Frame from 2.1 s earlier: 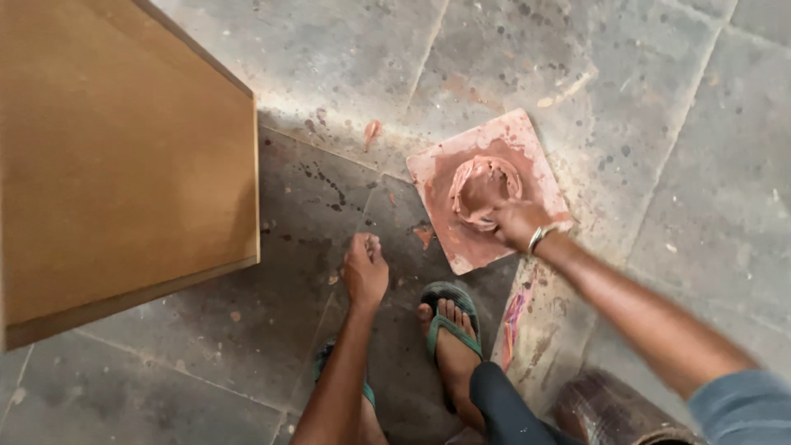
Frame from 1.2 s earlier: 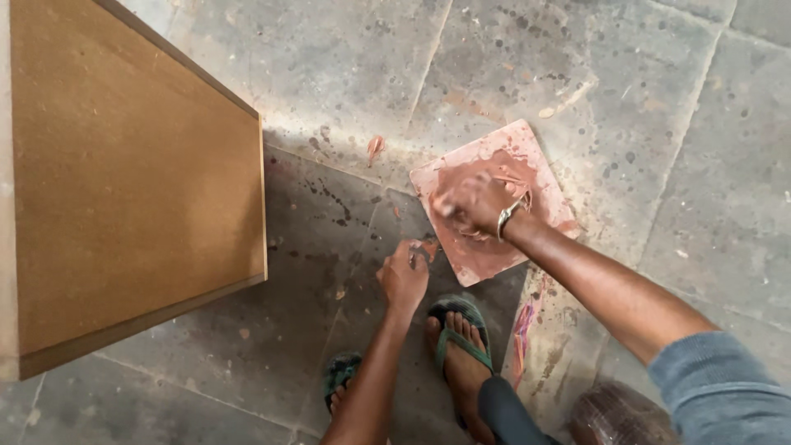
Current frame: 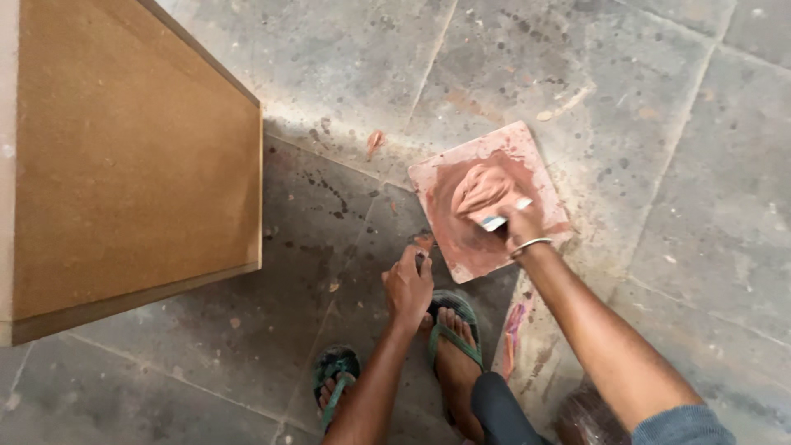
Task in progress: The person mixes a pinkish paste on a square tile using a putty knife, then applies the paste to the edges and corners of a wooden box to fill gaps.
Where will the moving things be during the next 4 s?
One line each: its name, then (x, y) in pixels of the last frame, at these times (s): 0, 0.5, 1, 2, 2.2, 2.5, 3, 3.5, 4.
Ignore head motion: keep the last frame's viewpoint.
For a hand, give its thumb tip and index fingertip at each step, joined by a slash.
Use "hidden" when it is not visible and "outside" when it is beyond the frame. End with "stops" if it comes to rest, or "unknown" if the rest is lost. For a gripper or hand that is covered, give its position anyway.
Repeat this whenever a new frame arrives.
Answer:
putty knife: (499, 210) (485, 218) (467, 216) (461, 218) (467, 224) (484, 244) (465, 220) (477, 244) (469, 218)
left hand: (425, 259)/(421, 255) (429, 252)/(418, 256) (418, 250)/(415, 252) (403, 257)/(405, 246) (411, 259)/(403, 259) (407, 266)/(399, 244) (404, 256)/(411, 253) (412, 260)/(416, 236) (420, 237)/(413, 221)
right hand: (498, 199)/(498, 194) (503, 226)/(492, 218) (480, 219)/(467, 205) (466, 248)/(456, 239) (481, 227)/(459, 205) (496, 259)/(486, 239) (475, 233)/(465, 216) (491, 265)/(480, 247) (471, 232)/(464, 216)

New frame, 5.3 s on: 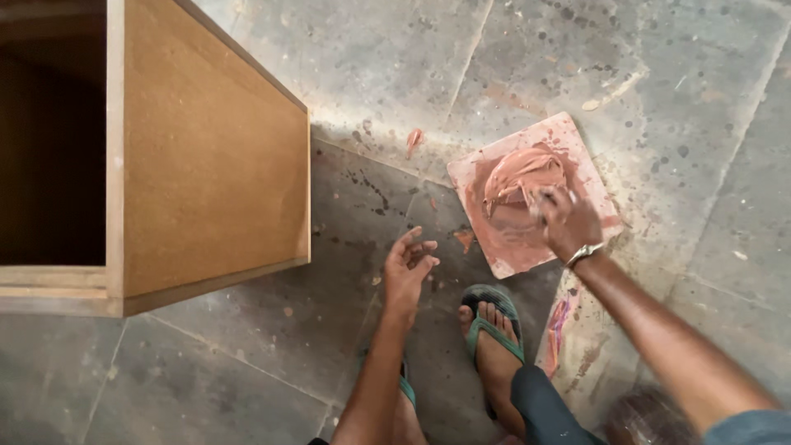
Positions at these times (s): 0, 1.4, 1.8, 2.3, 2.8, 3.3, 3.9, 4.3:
putty knife: (541, 195) (535, 221) (508, 223) (553, 215) (513, 212) (530, 236) (529, 257) (529, 257)
left hand: (431, 259)/(420, 231) (334, 261)/(336, 229) (340, 260)/(345, 243) (334, 296)/(329, 221) (350, 285)/(335, 220) (365, 271)/(375, 232) (360, 260)/(402, 227) (385, 277)/(379, 240)
right hand: (533, 227)/(520, 211) (538, 225)/(549, 217) (523, 234)/(523, 230) (544, 232)/(542, 221) (523, 218)/(512, 205) (542, 266)/(524, 246) (446, 262)/(432, 261) (704, 203)/(735, 193)

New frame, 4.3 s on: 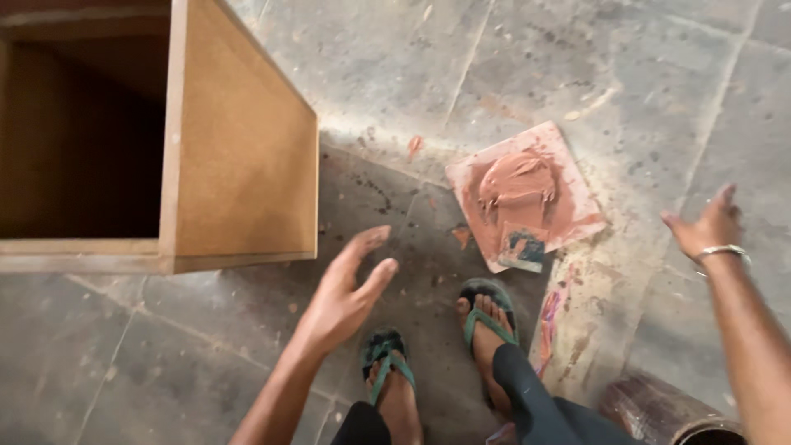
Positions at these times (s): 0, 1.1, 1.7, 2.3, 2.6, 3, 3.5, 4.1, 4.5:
putty knife: (523, 245) (526, 228) (528, 202) (504, 234) (509, 229) (535, 214) (498, 233) (501, 228) (402, 212)
open wooden box: (158, 142) (158, 142) (196, 160) (182, 202) (152, 201) (157, 208) (154, 220) (132, 248) (138, 257)
left hand: (393, 261)/(387, 229) (189, 136)/(86, 96) (207, 186)/(144, 148) (65, 204)/(75, 183) (59, 212)/(30, 191) (90, 209)/(36, 196) (79, 252)/outside (71, 269)/outside (65, 204)/outside
right hand: (676, 205)/(702, 196) (530, 255)/(521, 236) (529, 240)/(514, 221) (506, 243)/(496, 228) (520, 233)/(512, 227) (537, 227)/(535, 224) (511, 227)/(500, 224) (511, 228)/(505, 223) (438, 181)/(431, 177)

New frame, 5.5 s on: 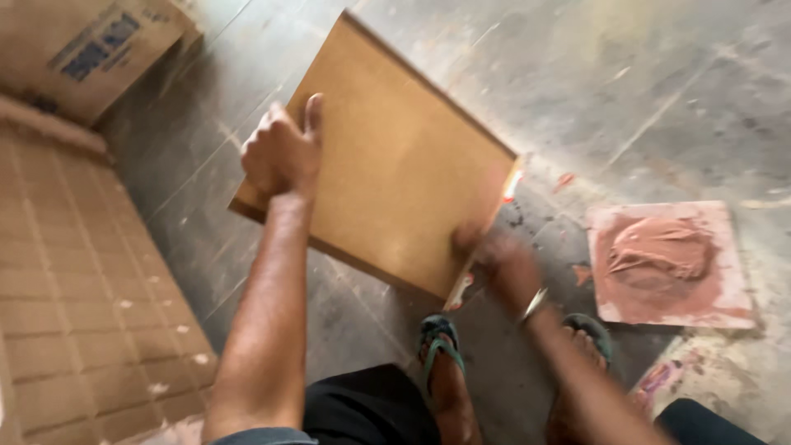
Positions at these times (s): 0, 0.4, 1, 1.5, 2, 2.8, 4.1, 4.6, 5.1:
putty knife: (475, 242) (515, 170) (510, 155) (525, 167) (518, 194) (516, 169) (453, 318) (465, 284) (451, 280)
left hand: (319, 99)/(286, 126) (309, 97)/(279, 121) (307, 102)/(277, 125) (309, 102)/(280, 126) (308, 101)/(278, 123) (310, 102)/(283, 127) (309, 92)/(288, 123) (311, 89)/(288, 118) (310, 83)/(291, 111)
right hand: (485, 252)/(478, 242) (519, 184)/(516, 162) (520, 161)/(513, 143) (535, 178)/(530, 165) (522, 207)/(514, 192) (519, 183)/(507, 166) (466, 319)/(450, 295) (471, 311)/(453, 290) (451, 285)/(444, 268)

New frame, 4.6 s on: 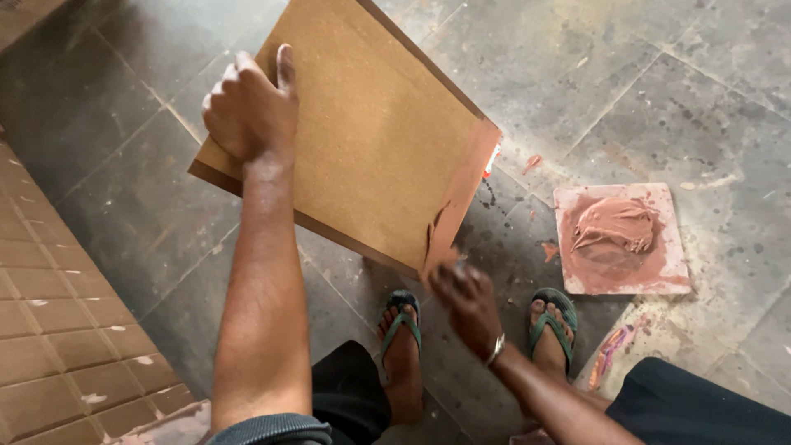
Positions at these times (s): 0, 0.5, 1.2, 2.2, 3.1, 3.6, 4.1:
putty knife: (444, 265) (432, 261) (440, 305) (451, 268) (465, 300) (448, 289) (463, 276)
open wooden box: (352, 133) (353, 139) (353, 142) (374, 142) (447, 156) (469, 151) (487, 124)
left hand: (284, 48)/(254, 81) (282, 42)/(258, 74) (282, 44)/(252, 73) (331, 102)/(305, 54) (471, 184)/(458, 119) (500, 208)/(502, 144) (510, 175)/(519, 109)
right hand: (450, 291)/(433, 271) (432, 266)/(425, 249) (445, 316)/(432, 294) (447, 286)/(451, 255) (469, 300)/(464, 303) (456, 285)/(451, 279) (460, 286)/(460, 276)

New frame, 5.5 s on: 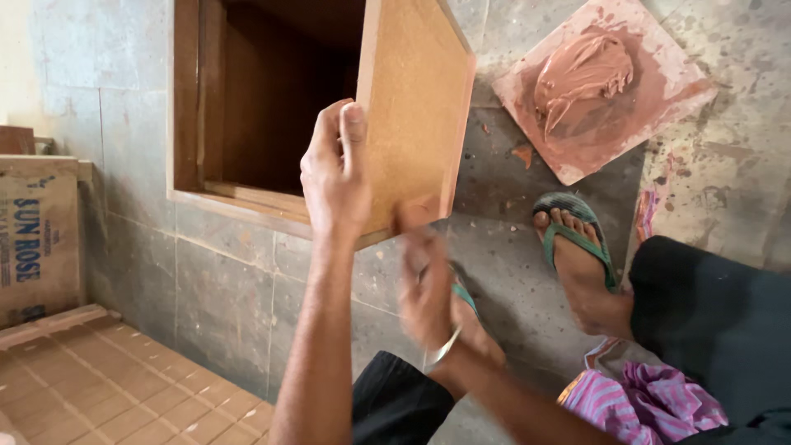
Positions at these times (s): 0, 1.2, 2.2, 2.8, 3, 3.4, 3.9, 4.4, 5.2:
putty knife: (412, 225) (368, 260) (363, 244) (377, 248) (456, 240) (448, 218) (467, 217) (384, 243) (649, 90)
open wooden box: (328, 109) (326, 103) (324, 102) (321, 102) (323, 97) (324, 105) (322, 107) (320, 98) (289, 122)
left hand: (352, 112)/(349, 108) (284, 122)/(309, 99) (300, 116)/(325, 114) (283, 124)/(320, 113) (328, 134)/(322, 107) (332, 152)/(320, 119) (322, 150)/(321, 131) (240, 140)/(308, 116) (421, 129)/(377, 70)
right hand: (404, 256)/(407, 232) (382, 286)/(375, 257) (368, 282)/(365, 240) (396, 272)/(381, 246) (459, 239)/(449, 246) (444, 229)/(445, 237) (470, 213)/(462, 207) (392, 237)/(383, 229) (662, 111)/(640, 99)

